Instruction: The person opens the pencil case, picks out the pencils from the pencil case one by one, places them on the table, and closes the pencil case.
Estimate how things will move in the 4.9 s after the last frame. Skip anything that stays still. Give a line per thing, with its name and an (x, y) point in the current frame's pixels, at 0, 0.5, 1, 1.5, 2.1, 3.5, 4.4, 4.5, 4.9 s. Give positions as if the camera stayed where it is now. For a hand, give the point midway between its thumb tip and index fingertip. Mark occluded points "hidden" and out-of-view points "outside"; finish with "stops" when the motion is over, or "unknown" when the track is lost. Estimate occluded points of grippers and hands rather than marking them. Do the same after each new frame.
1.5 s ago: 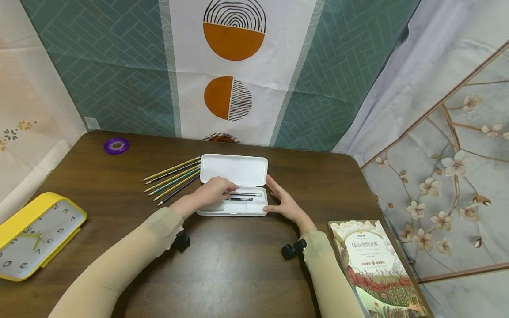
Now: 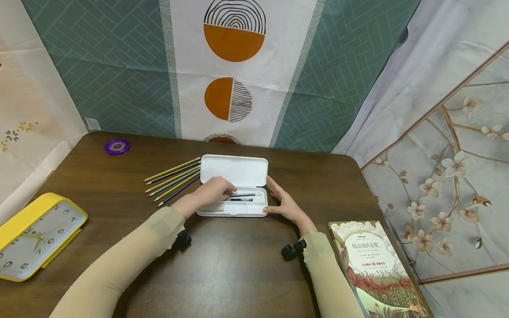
black pencil: (234, 195) (234, 196) (232, 184) (208, 162) (170, 150) (165, 163) (164, 164) (160, 168) (160, 168)
left hand: (230, 194) (229, 194) (227, 180) (203, 158) (167, 148) (163, 162) (166, 160) (169, 158) (187, 152)

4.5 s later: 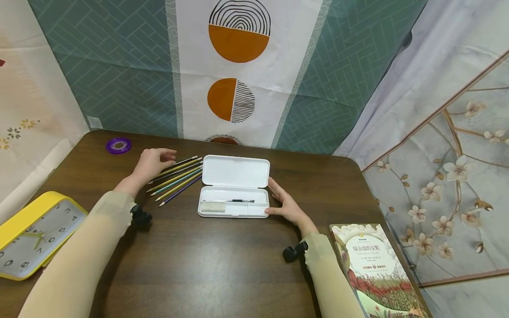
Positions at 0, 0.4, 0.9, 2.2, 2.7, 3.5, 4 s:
left hand: (171, 158) (190, 152) (200, 156) (205, 161) (204, 165) (201, 184) (202, 185)

